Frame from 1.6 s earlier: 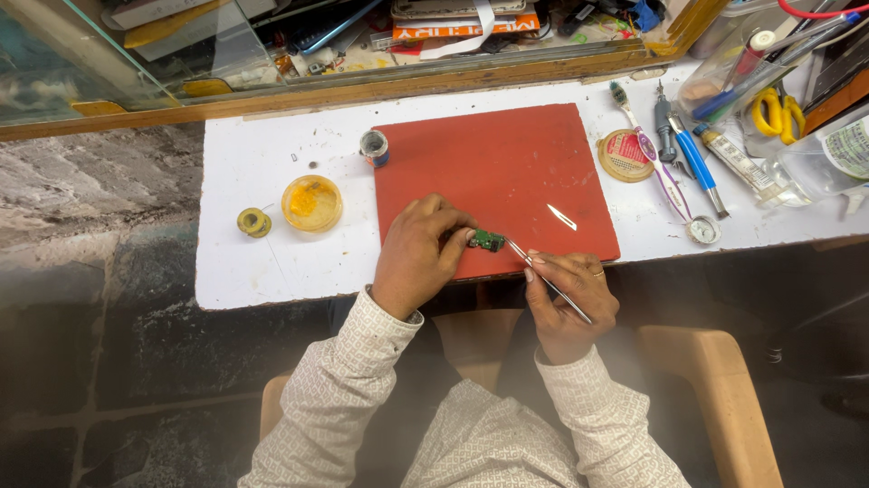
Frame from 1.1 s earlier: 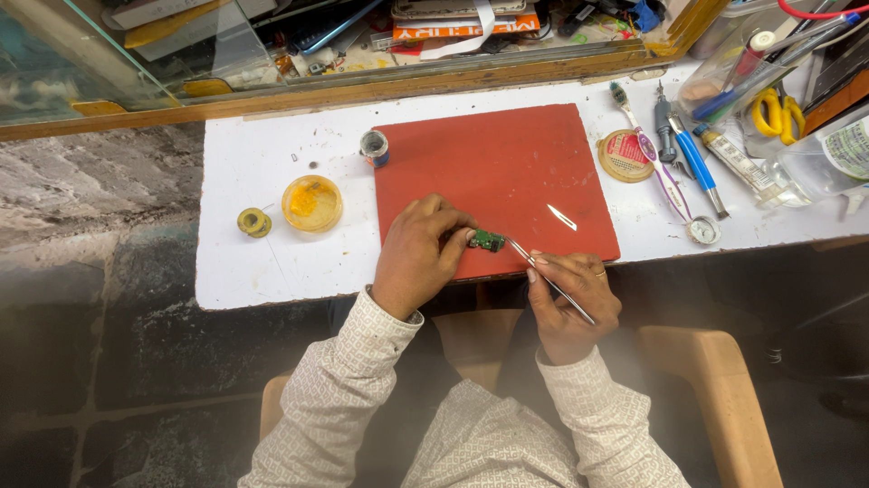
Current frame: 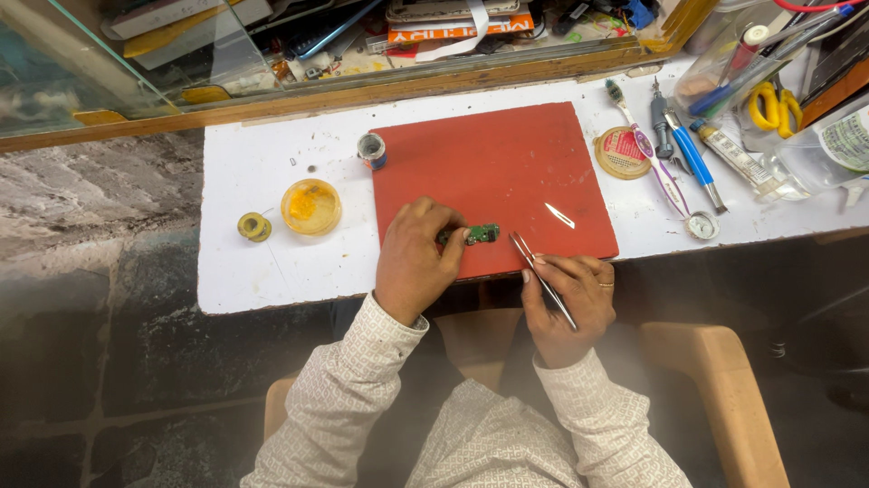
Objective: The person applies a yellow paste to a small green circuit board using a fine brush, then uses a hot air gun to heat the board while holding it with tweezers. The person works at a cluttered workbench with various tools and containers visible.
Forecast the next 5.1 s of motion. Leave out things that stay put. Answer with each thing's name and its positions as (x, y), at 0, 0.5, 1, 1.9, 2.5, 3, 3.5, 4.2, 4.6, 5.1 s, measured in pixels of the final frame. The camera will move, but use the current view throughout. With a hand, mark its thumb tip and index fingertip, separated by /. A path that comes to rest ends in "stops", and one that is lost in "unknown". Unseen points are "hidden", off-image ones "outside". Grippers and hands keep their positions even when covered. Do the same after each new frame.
metal tweezers: (545, 282) (531, 280) (529, 281) (522, 284) stops
right hand: (529, 268)/(537, 260) (516, 265)/(520, 261) (514, 267)/(518, 262) (505, 268)/(510, 266) (502, 264)/(504, 262) stops

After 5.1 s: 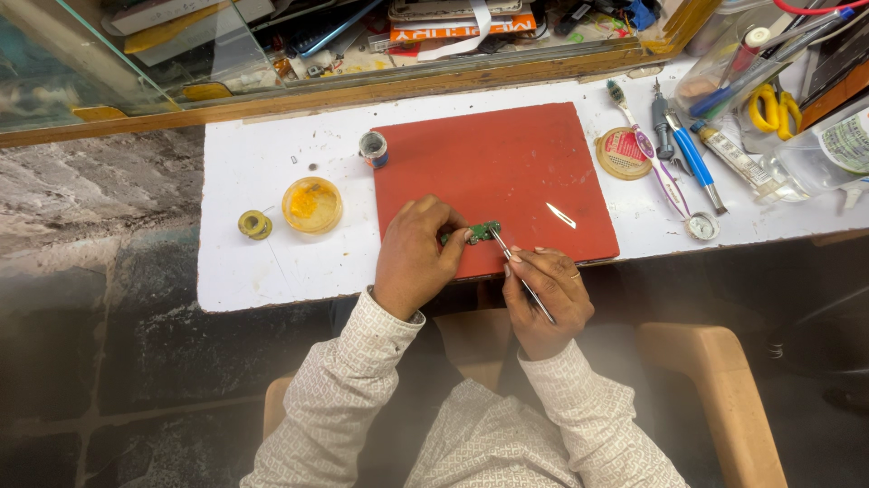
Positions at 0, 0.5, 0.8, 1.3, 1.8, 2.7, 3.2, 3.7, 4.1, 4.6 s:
metal tweezers: (523, 277) (523, 278) (527, 279) (547, 280) (598, 280) (636, 292) (570, 311) (557, 291) (560, 294) (554, 297)
left hand: (466, 233)/(457, 232) (466, 233)/(457, 233) (467, 234)/(456, 233) (467, 232)/(459, 231) (466, 228)/(464, 225) (476, 243)/(473, 222) (466, 247)/(486, 222) (504, 272)/(462, 223) (512, 264)/(464, 225) (493, 270)/(474, 231)
right hand: (508, 262)/(512, 256) (508, 263)/(512, 258) (514, 264)/(517, 259) (530, 269)/(538, 262) (582, 273)/(597, 260) (650, 283)/(631, 281) (578, 287)/(544, 300) (540, 280)/(526, 278) (541, 283)/(529, 279) (534, 286)/(523, 277)

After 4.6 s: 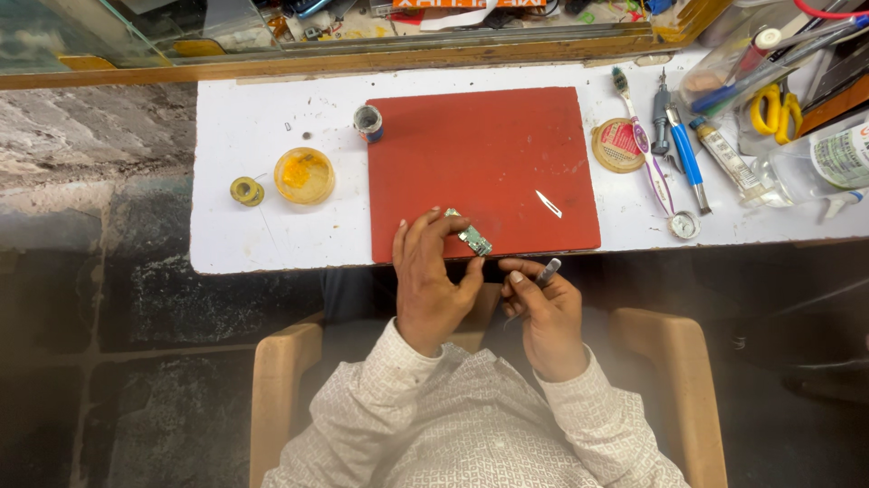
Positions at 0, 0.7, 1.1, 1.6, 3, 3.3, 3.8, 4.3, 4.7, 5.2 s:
small green circuit board: (471, 236) (467, 243) (467, 247) (467, 244) (492, 274) (488, 272) (484, 273) (507, 269) stops
metal tweezers: (534, 289) (524, 290) (514, 290) (504, 298) (513, 321) (503, 307) (495, 316) (514, 311) stops
left hand: (476, 259)/(459, 221) (473, 265)/(450, 214) (470, 270)/(451, 221) (469, 268)/(453, 225) (459, 253)/(453, 234) (457, 258)/(453, 236) (456, 262)/(452, 239) (460, 259)/(459, 241) (456, 265)/(465, 248) (453, 264)/(461, 246)
right hand: (516, 277)/(506, 267) (505, 278)/(495, 268) (489, 279)/(483, 271) (479, 270)/(477, 267) (501, 299)/(507, 305) (495, 281)/(495, 293) (490, 286)/(490, 298) (514, 283)/(514, 296) (513, 282)/(513, 294) (509, 291)/(509, 292)

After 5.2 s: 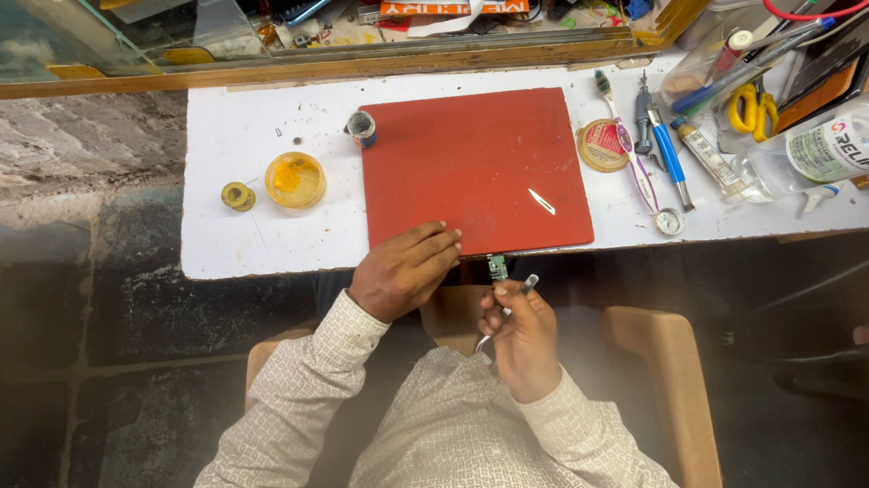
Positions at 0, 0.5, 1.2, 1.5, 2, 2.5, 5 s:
metal tweezers: (506, 312) (543, 322) (559, 302) (512, 246) (458, 251) (488, 243) hidden
round tub of yellow paste: (295, 182) (295, 182) (295, 184) (304, 182) (360, 235) (370, 238) (362, 191)
left hand: (447, 263)/(455, 245) (383, 252)/(364, 242) (332, 188)/(254, 167) (342, 199)/(274, 163) (383, 254)/(340, 192) (396, 258)/(349, 194) (525, 316)/(515, 257)
right hand: (503, 288)/(503, 289) (540, 299)/(535, 305) (628, 279)/(564, 268) (524, 259)/(512, 241) (453, 253)/(449, 242) (479, 252)/(481, 232) unknown

